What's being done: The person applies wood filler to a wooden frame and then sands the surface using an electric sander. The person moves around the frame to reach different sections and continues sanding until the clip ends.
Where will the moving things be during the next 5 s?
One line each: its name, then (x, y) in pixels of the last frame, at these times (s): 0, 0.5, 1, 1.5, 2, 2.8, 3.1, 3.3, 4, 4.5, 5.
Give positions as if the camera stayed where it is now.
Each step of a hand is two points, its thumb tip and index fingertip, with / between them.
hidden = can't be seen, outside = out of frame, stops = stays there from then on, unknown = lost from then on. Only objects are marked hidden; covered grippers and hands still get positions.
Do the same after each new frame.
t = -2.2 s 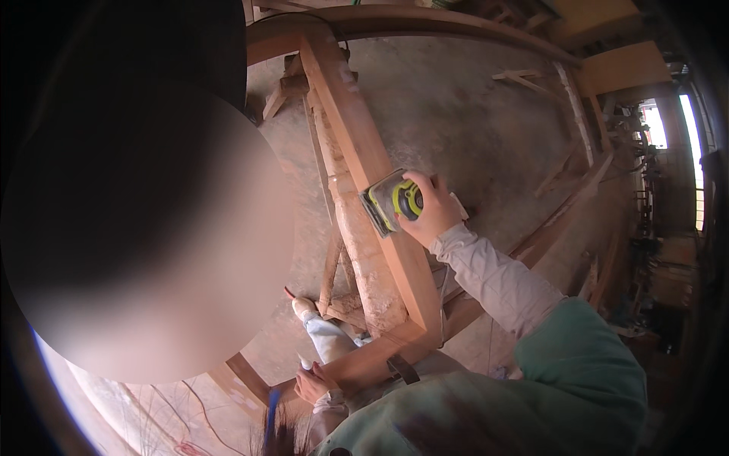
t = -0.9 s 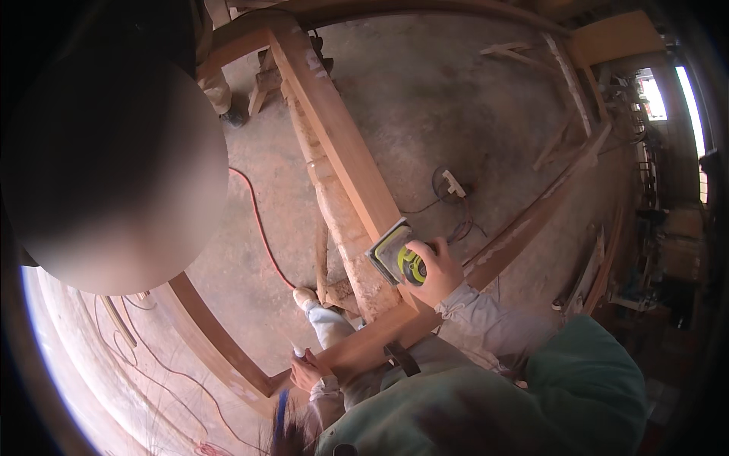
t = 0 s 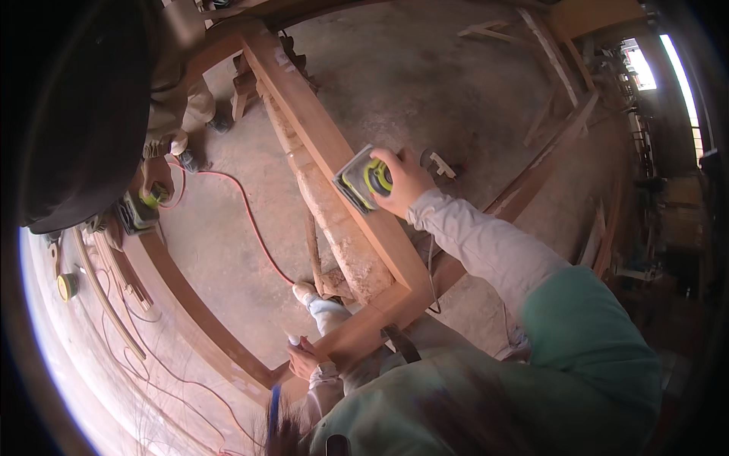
green and grey electric palm sander: (366, 180) (366, 207) (375, 215) (338, 165) (395, 225) (342, 162) (410, 256) (418, 265) (329, 143) (339, 128) (310, 132)
right hand: (377, 194)/(375, 157) (376, 223)/(371, 187) (387, 233)/(382, 198) (347, 171)/(345, 134) (407, 241)/(407, 208) (357, 172)/(357, 135) (418, 274)/(421, 245) (422, 281)/(428, 251) (338, 143)/(339, 105) (348, 136)/(353, 100) (320, 136)/(317, 97)

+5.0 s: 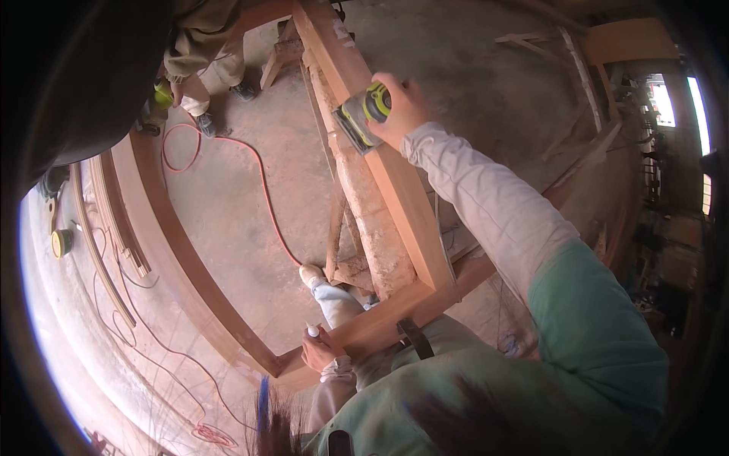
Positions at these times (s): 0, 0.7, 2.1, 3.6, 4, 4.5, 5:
green and grey electric palm sander: (363, 116) (367, 113) (443, 255) (443, 257) (454, 281) (322, 356) (401, 320)
small white glue bottle with nozzle: (312, 332) (308, 329) (301, 326) (301, 323) (310, 323) (256, 417) (257, 420)
left hand: (321, 329)/(307, 328) (317, 329)/(304, 328) (309, 326)/(298, 326) (312, 323)/(299, 323) (317, 324)/(305, 321) (263, 417)/(257, 405) (263, 419)/(256, 408)
right hand: (373, 122)/(377, 81) (378, 122)/(384, 81) (445, 267)/(456, 238) (454, 267)/(459, 241) (467, 291)/(466, 272) (335, 354)/(300, 345) (415, 320)/(391, 302)

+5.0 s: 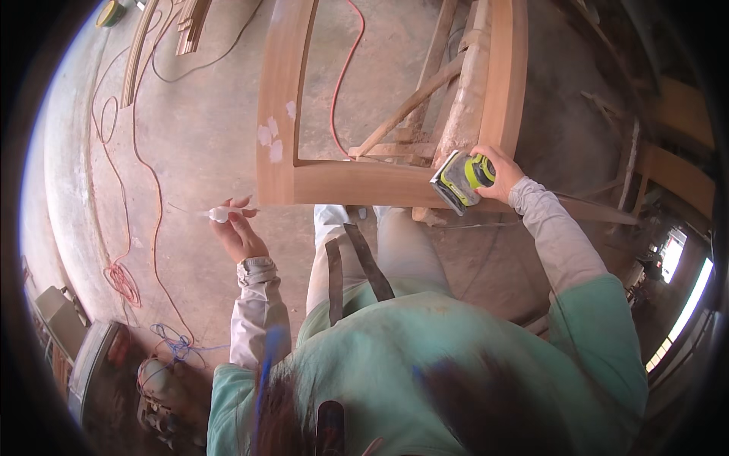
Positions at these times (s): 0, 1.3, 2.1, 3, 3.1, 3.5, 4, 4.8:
green and grey electric palm sander: (462, 179) (313, 169) (482, 190) (268, 171) (254, 134) (250, 109) (287, 188) (273, 157)
small white glue bottle with nozzle: (219, 213) (211, 202) (223, 198) (183, 228) (173, 232) (177, 257) (255, 194) (314, 36)
left hand: (230, 212)/(228, 201) (223, 201)/(224, 192) (236, 196)/(234, 187) (193, 226)/(195, 213) (182, 231)/(185, 217) (184, 255)/(186, 241) (266, 199)/(266, 181) (320, 50)/(311, 39)
right hand: (474, 188)/(469, 153) (333, 185)/(304, 147) (492, 204)/(496, 172) (277, 203)/(259, 160) (263, 162)/(252, 115) (258, 124)/(251, 79) (272, 229)/(270, 195) (272, 88)/(318, 67)

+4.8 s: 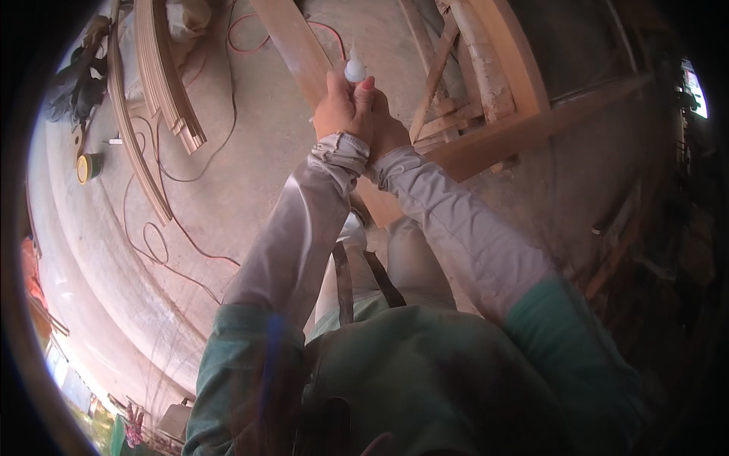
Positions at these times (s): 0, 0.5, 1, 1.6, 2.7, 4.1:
green and grey electric palm sander: (380, 187) (363, 175) (352, 111) (355, 146) (380, 144) (372, 172)
small white glue bottle with nozzle: (354, 71) (394, 163) (328, 81) (316, 131) (345, 121) (338, 162)
left hand: (371, 80)/(349, 74) (408, 168)/(390, 154) (346, 88)/(331, 93) (336, 142)/(332, 140) (362, 127)/(354, 123) (354, 165)/(348, 160)
right hand: (339, 131)/(365, 94) (370, 202)/(381, 170) (340, 144)/(339, 104) (344, 189)/(336, 157) (360, 182)/(360, 144) (351, 215)/(349, 179)

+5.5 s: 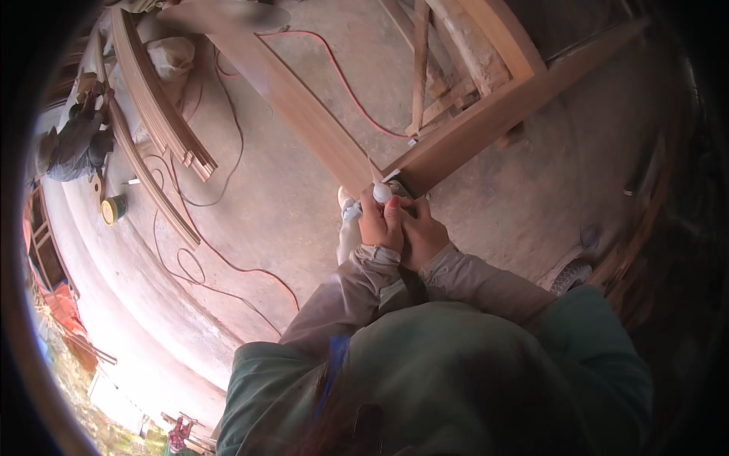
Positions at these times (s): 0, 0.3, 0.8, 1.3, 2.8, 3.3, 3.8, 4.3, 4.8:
green and grey electric palm sander: (398, 193) (356, 153) (284, 75) (377, 178) (381, 202) (326, 132) (394, 219) (380, 203) (345, 176)
small white glue bottle with nozzle: (382, 192) (319, 150) (223, 32) (364, 164) (382, 185) (277, 85) (388, 211) (366, 194) (313, 153)
left hand: (390, 193)/(382, 187) (331, 150)/(329, 146) (236, 35)/(240, 44) (372, 169)/(367, 160) (382, 194)/(380, 181) (290, 94)/(296, 98) (387, 214)/(384, 207) (369, 199)/(364, 193) (321, 164)/(322, 157)
right hand: (389, 238)/(384, 202) (340, 192)/(329, 162) (231, 93)/(235, 58) (340, 212)/(356, 173) (355, 231)/(368, 197) (293, 159)/(285, 117) (364, 245)/(373, 214) (343, 238)/(351, 206) (310, 217)/(310, 180)

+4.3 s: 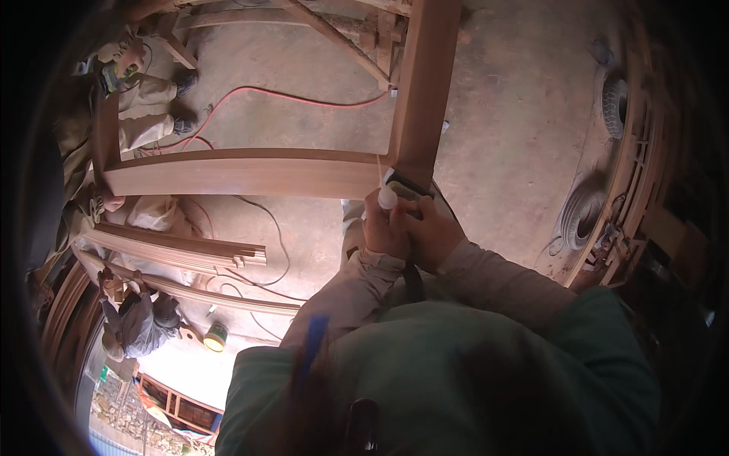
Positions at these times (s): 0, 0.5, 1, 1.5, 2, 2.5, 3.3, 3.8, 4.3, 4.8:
green and grey electric palm sander: (404, 192) (357, 195) (343, 189) (400, 173) (420, 185) (269, 163) (263, 169) (367, 167) (245, 174) (349, 173)
small white glue bottle with nozzle: (386, 197) (315, 204) (294, 199) (374, 166) (438, 178) (197, 180) (180, 181) (328, 159) (167, 191) (323, 172)
left hand: (391, 201)/(384, 194) (327, 210)/(326, 197) (307, 201)/(309, 190) (384, 172)/(380, 170) (446, 186)/(433, 176) (208, 181)/(218, 170) (188, 179)/(206, 173) (335, 162)/(335, 162) (174, 192)/(196, 181) (329, 178)/(324, 170)
right hand: (398, 242)/(383, 214) (359, 246)/(333, 221) (346, 235)/(309, 210) (396, 224)/(380, 192) (435, 227)/(427, 198) (263, 204)/(237, 192) (235, 207)/(225, 195) (359, 211)/(342, 187) (223, 212)/(207, 201) (350, 225)/(324, 187)

